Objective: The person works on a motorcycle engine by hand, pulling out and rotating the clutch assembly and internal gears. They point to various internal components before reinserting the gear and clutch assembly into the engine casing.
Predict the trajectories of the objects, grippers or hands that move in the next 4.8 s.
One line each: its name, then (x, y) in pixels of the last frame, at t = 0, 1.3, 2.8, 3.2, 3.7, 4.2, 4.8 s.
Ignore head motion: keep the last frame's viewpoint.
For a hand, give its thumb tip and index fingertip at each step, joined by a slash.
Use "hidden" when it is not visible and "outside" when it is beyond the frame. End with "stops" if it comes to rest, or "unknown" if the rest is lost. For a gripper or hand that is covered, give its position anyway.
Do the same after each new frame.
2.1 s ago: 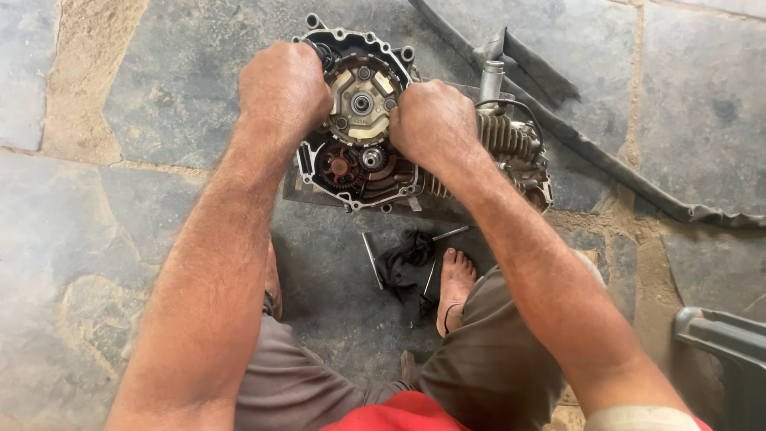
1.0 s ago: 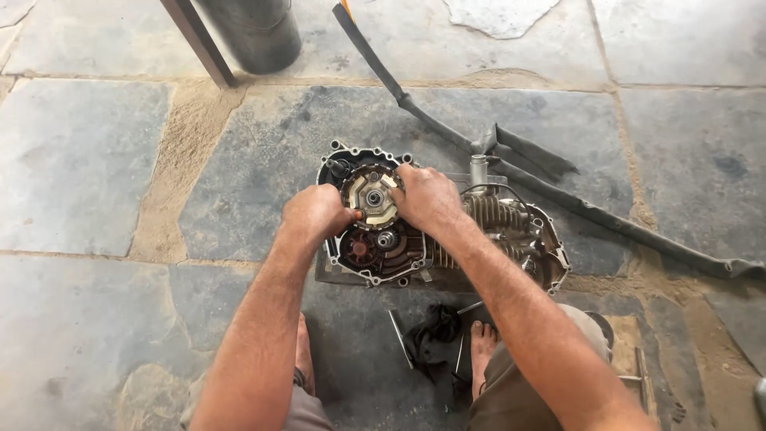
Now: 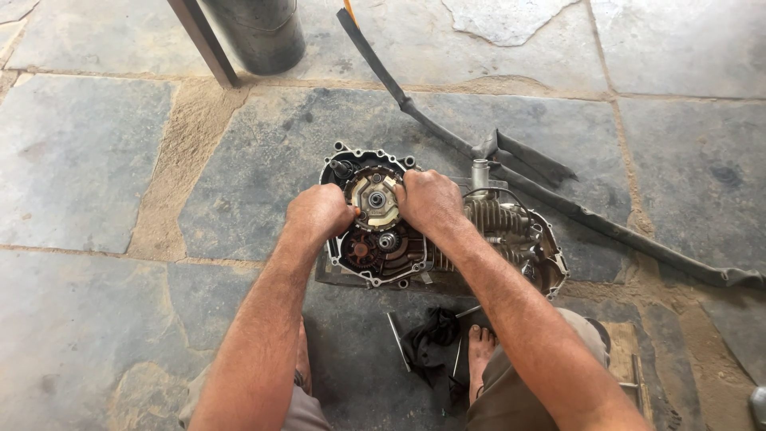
left hand: (359, 213)/(336, 213) (335, 202)/(335, 201) (339, 203)/(332, 202) (362, 216)/(333, 211) (352, 214)/(337, 213) (336, 203)/(338, 203) (347, 197)/(342, 201)
right hand: (394, 188)/(410, 193) (402, 198)/(413, 209) (399, 202)/(415, 206) (393, 197)/(410, 195) (398, 197)/(402, 180) (405, 198)/(410, 193) (400, 221)/(413, 206)

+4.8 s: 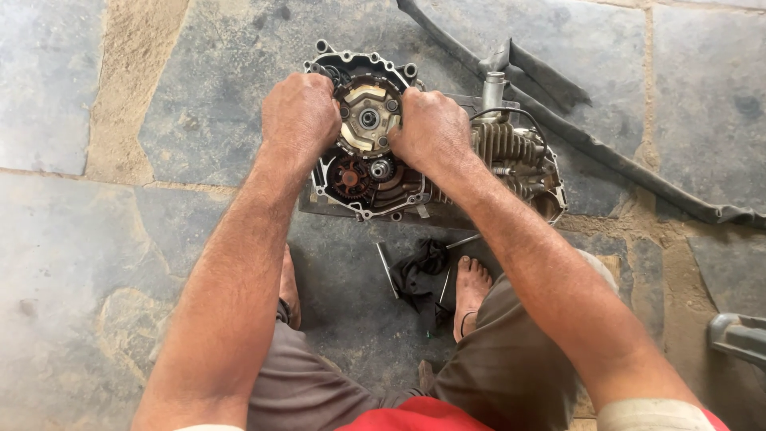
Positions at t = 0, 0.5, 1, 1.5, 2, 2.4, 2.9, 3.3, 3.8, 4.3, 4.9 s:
left hand: (331, 100)/(325, 105) (324, 114)/(320, 113) (340, 133)/(311, 121) (348, 127)/(313, 122) (337, 115)/(316, 114) (321, 117)/(317, 114) (322, 129)/(316, 127) (338, 130)/(316, 128) (336, 125)/(305, 117) (338, 117)/(317, 112) (323, 108)/(323, 112)
right hand: (395, 133)/(413, 114) (405, 114)/(415, 103) (400, 111)/(413, 120) (395, 112)/(412, 118) (394, 125)/(415, 130) (407, 121)/(419, 133) (404, 104)/(414, 114) (402, 100)/(416, 112) (398, 108)/(413, 123) (398, 113)/(414, 126) (402, 117)/(415, 131)

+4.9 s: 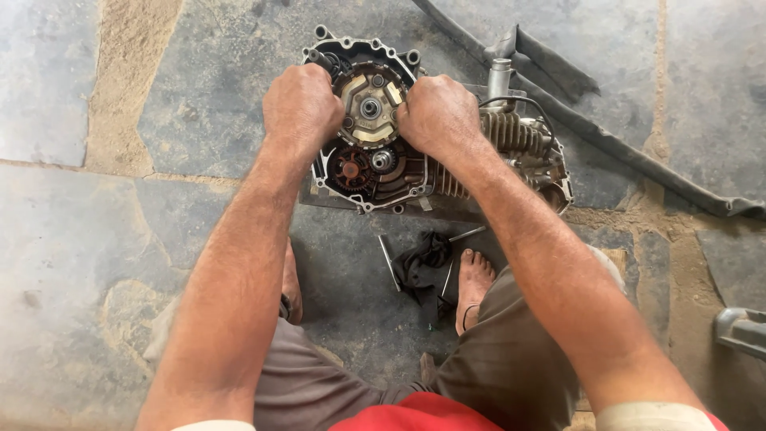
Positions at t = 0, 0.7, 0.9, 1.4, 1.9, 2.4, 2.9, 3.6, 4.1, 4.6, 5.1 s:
left hand: (326, 96)/(326, 100) (331, 120)/(319, 116) (338, 121)/(318, 120) (340, 97)/(321, 102) (322, 101)/(318, 105) (321, 103)/(314, 108) (319, 111)/(311, 110) (322, 112)/(315, 110) (322, 112)/(316, 109) (320, 111)/(313, 108) (318, 124)/(311, 122)
right hand: (407, 105)/(420, 119) (404, 94)/(418, 112) (401, 96)/(420, 114) (387, 112)/(417, 118) (400, 94)/(414, 115) (400, 108)/(410, 119) (404, 103)/(416, 118) (404, 108)/(416, 121) (396, 105)/(414, 120) (403, 109)/(416, 124) (393, 91)/(409, 108)

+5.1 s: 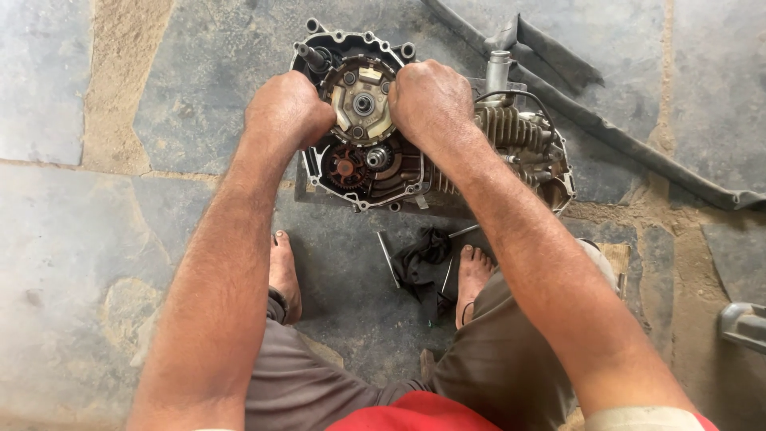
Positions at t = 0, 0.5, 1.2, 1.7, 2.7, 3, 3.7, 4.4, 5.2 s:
left hand: (315, 119)/(307, 117) (316, 109)/(308, 109) (315, 115)/(307, 113) (318, 132)/(310, 132) (314, 100)/(308, 108) (311, 105)/(309, 105) (314, 113)/(306, 113) (315, 112)/(308, 112) (324, 123)/(304, 121)
right hand: (393, 84)/(410, 101) (398, 95)/(414, 110) (402, 94)/(416, 111) (391, 82)/(412, 97) (392, 101)/(408, 112) (392, 103)/(409, 113) (392, 93)/(407, 104) (394, 93)/(408, 104) (388, 86)/(402, 98)

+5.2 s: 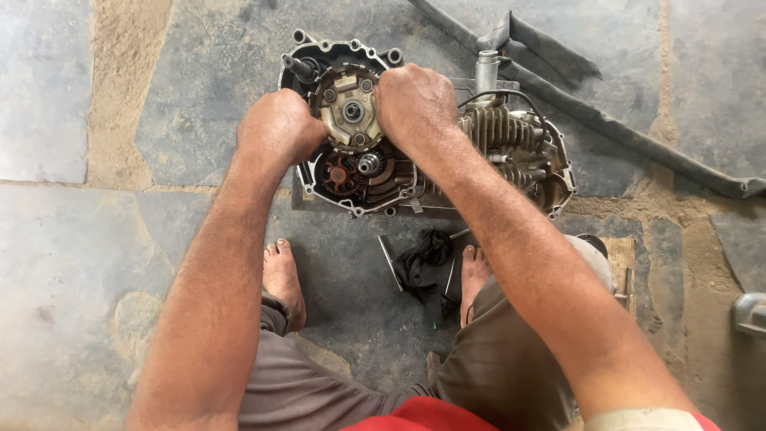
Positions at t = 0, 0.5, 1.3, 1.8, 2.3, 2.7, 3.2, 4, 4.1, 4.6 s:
left hand: (318, 130)/(298, 130) (315, 128)/(304, 129) (311, 85)/(305, 90) (304, 87)/(304, 91) (307, 102)/(303, 103) (310, 106)/(306, 107) (329, 92)/(306, 101) (296, 93)/(296, 92) (299, 104)/(300, 102) (300, 105)/(299, 108)

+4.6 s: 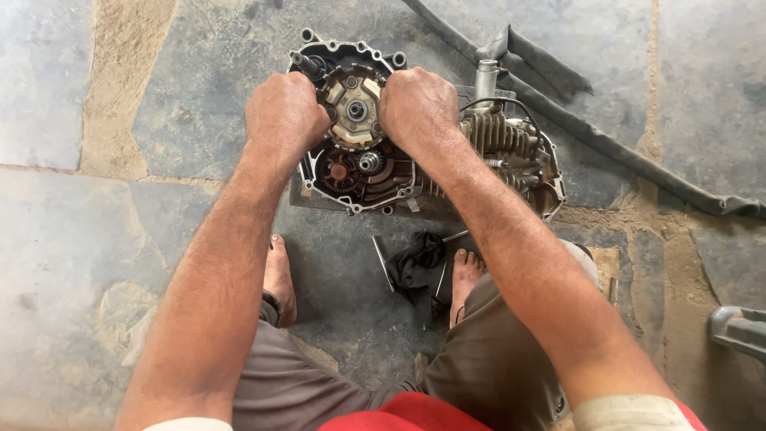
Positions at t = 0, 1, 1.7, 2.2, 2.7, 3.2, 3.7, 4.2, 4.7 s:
left hand: (307, 110)/(305, 113) (307, 95)/(311, 107) (312, 94)/(311, 105) (305, 114)/(303, 119) (309, 106)/(304, 113) (309, 109)/(310, 115) (304, 114)/(306, 116) (312, 127)/(307, 129) (312, 124)/(311, 124)
right hand: (386, 92)/(401, 107) (389, 111)/(403, 122) (390, 119)/(405, 126) (381, 95)/(395, 107) (384, 102)/(402, 115) (378, 109)/(404, 122) (387, 106)/(402, 117) (385, 94)/(397, 106) (386, 99)/(398, 108)

